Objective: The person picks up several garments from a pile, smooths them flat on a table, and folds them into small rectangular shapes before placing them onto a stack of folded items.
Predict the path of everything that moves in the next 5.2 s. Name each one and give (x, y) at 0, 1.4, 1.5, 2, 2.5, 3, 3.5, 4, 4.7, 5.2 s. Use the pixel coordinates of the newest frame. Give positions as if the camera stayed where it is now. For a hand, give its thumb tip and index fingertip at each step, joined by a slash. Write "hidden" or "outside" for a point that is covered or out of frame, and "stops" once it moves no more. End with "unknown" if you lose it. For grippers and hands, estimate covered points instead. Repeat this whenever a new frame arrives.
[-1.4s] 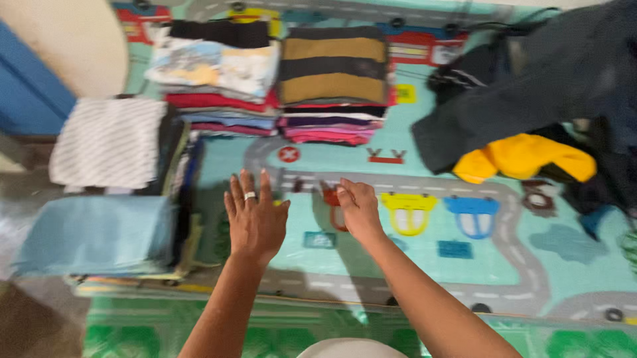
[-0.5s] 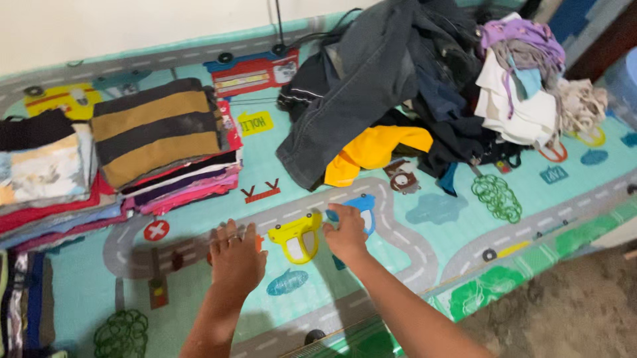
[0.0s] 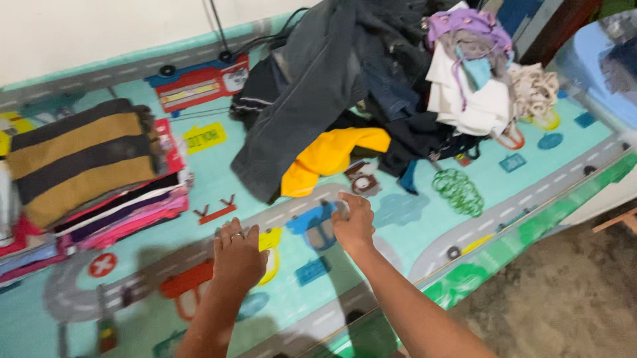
light blue shorts: (476, 72) (550, 47) (558, 56) (510, 130) (460, 156) (379, 217) (326, 214) (278, 224) (231, 262) (235, 272)
left hand: (267, 255)/(253, 225) (405, 163)/(398, 150) (411, 158)/(401, 137) (381, 167)/(380, 164) (341, 182)/(341, 183) (332, 200)/(328, 184) (260, 237)/(259, 235) (212, 272)/(204, 247) (128, 229)/(138, 227) (150, 260)/(130, 282)
right hand: (335, 215)/(341, 194) (436, 117)/(439, 123) (422, 126)/(429, 134) (391, 153)/(377, 138) (356, 173)/(356, 167) (327, 183)/(333, 179) (362, 137)/(363, 137) (339, 170)/(333, 171) (314, 214)/(319, 214) (330, 180)/(346, 184)

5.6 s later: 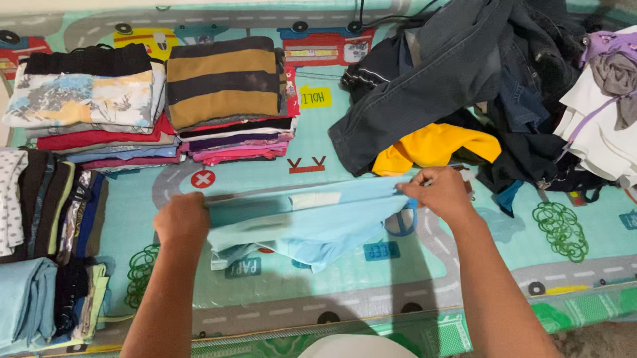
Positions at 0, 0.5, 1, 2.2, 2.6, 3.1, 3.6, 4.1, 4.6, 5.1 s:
light blue shorts: (311, 221) (299, 158) (290, 228) (287, 233) (286, 229) (286, 232) (292, 224) (334, 217) (332, 219) (332, 232)
left hand: (199, 206)/(199, 206) (150, 148)/(138, 142) (197, 288)/(191, 274) (337, 266)/(342, 241) (337, 260)/(339, 233) (207, 265)/(178, 258) (221, 221)/(228, 220) (381, 230)/(360, 193) (298, 277)/(305, 258) (294, 271)/(302, 250)
right hand: (401, 190)/(413, 195) (435, 130)/(419, 119) (393, 268)/(387, 264) (363, 196)/(362, 190) (351, 205)/(353, 181) (327, 262)/(345, 217) (350, 244)/(378, 211) (386, 226)/(395, 206) (374, 277)/(362, 262) (375, 252)/(360, 245)

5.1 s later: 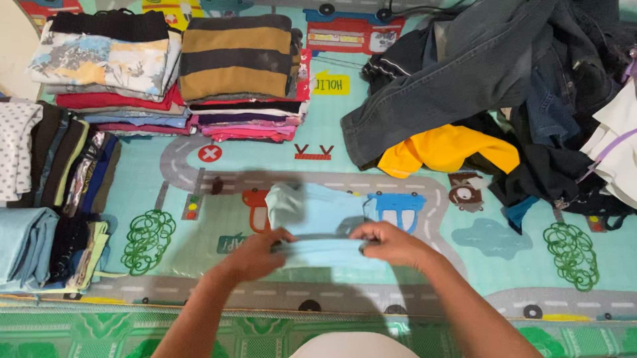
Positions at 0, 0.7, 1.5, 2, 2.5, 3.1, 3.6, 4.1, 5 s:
light blue shorts: (321, 227) (320, 211) (311, 206) (319, 207) (321, 209) (258, 181) (137, 94) (134, 58) (110, 60)
left hand: (279, 260)/(290, 240) (274, 190)/(274, 179) (304, 207)/(299, 180) (285, 195)/(268, 174) (289, 201)/(271, 193) (210, 163)/(212, 170) (74, 66)/(79, 78) (72, 25)/(72, 29) (107, 73)/(92, 39)
right hand: (363, 253)/(349, 243) (351, 196)/(351, 179) (328, 218)/(315, 188) (355, 193)/(360, 179) (349, 204)/(360, 202) (294, 171)/(293, 164) (190, 85)/(191, 70) (184, 53)/(196, 31) (147, 92)/(143, 61)

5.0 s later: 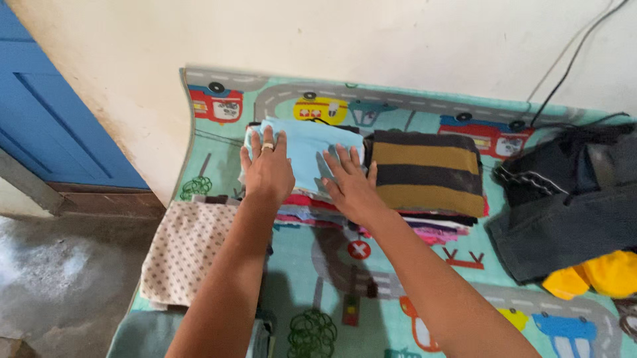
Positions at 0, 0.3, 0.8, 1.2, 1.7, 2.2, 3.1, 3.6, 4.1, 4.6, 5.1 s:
left hand: (287, 161)/(281, 132) (311, 192)/(301, 156) (381, 221)/(364, 182) (420, 239)/(407, 198) (435, 246)/(430, 200) (486, 248)/(488, 206) outside outside outside (484, 249)/(480, 250) (494, 321)/(473, 282)
right hand: (326, 183)/(326, 155) (353, 211)/(351, 175) (439, 247)/(439, 206) (488, 266)/(485, 225) (495, 269)/(494, 231) (539, 270)/(558, 236) outside outside outside (609, 321)/(604, 301) (545, 311)/(559, 307)

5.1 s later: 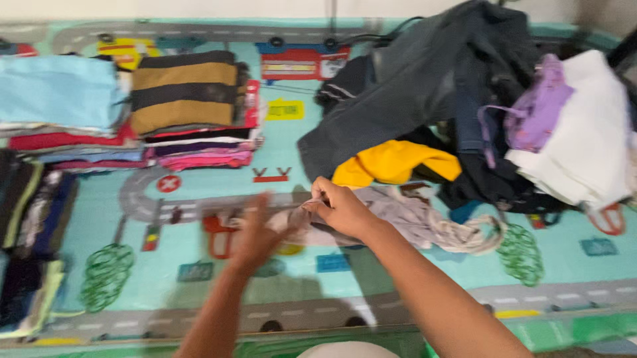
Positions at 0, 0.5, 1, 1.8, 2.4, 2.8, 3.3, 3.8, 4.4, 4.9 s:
grayish-mauve tank top: (383, 217) (286, 230) (276, 229) (254, 220) (253, 216) (248, 218) (195, 175) (248, 228) stops
left hand: (289, 226)/(271, 198) (184, 195)/(192, 200) (211, 197)/(194, 183) (138, 179)/(147, 182) (127, 189)/(138, 199) (122, 195)/(126, 207) (30, 173)/(45, 154) (138, 289)/(147, 289) (176, 263)/(171, 264) (191, 227)/(184, 228)
right hand: (307, 206)/(320, 201) (329, 229)/(331, 212) (320, 185)/(317, 175) (355, 181)/(360, 173) (360, 166)/(364, 158) (352, 170)/(355, 179) (383, 128)/(378, 130) (371, 225)/(371, 235) (345, 227)/(347, 218) (334, 220)/(340, 219)

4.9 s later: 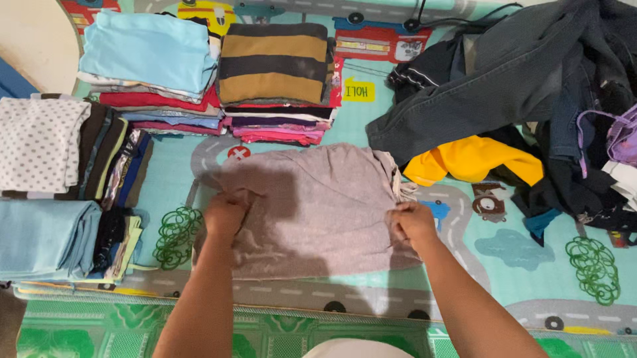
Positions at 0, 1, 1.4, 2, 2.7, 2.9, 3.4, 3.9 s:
grayish-mauve tank top: (311, 211) (299, 186) (297, 168) (307, 214) (305, 227) (309, 227) (304, 229) (304, 234)
left hand: (245, 203)/(237, 203) (170, 156)/(176, 148) (142, 195)/(150, 195) (189, 266)/(184, 274) (354, 296)/(350, 248) (351, 299)/(345, 249) (345, 296)/(341, 249) (212, 268)/(212, 257)
right hand: (388, 215)/(393, 215) (418, 160)/(410, 156) (450, 161)/(440, 155) (403, 259)/(402, 243) (416, 222)/(424, 224) (486, 213)/(488, 217) (497, 234)/(513, 228) (386, 287)/(382, 276)

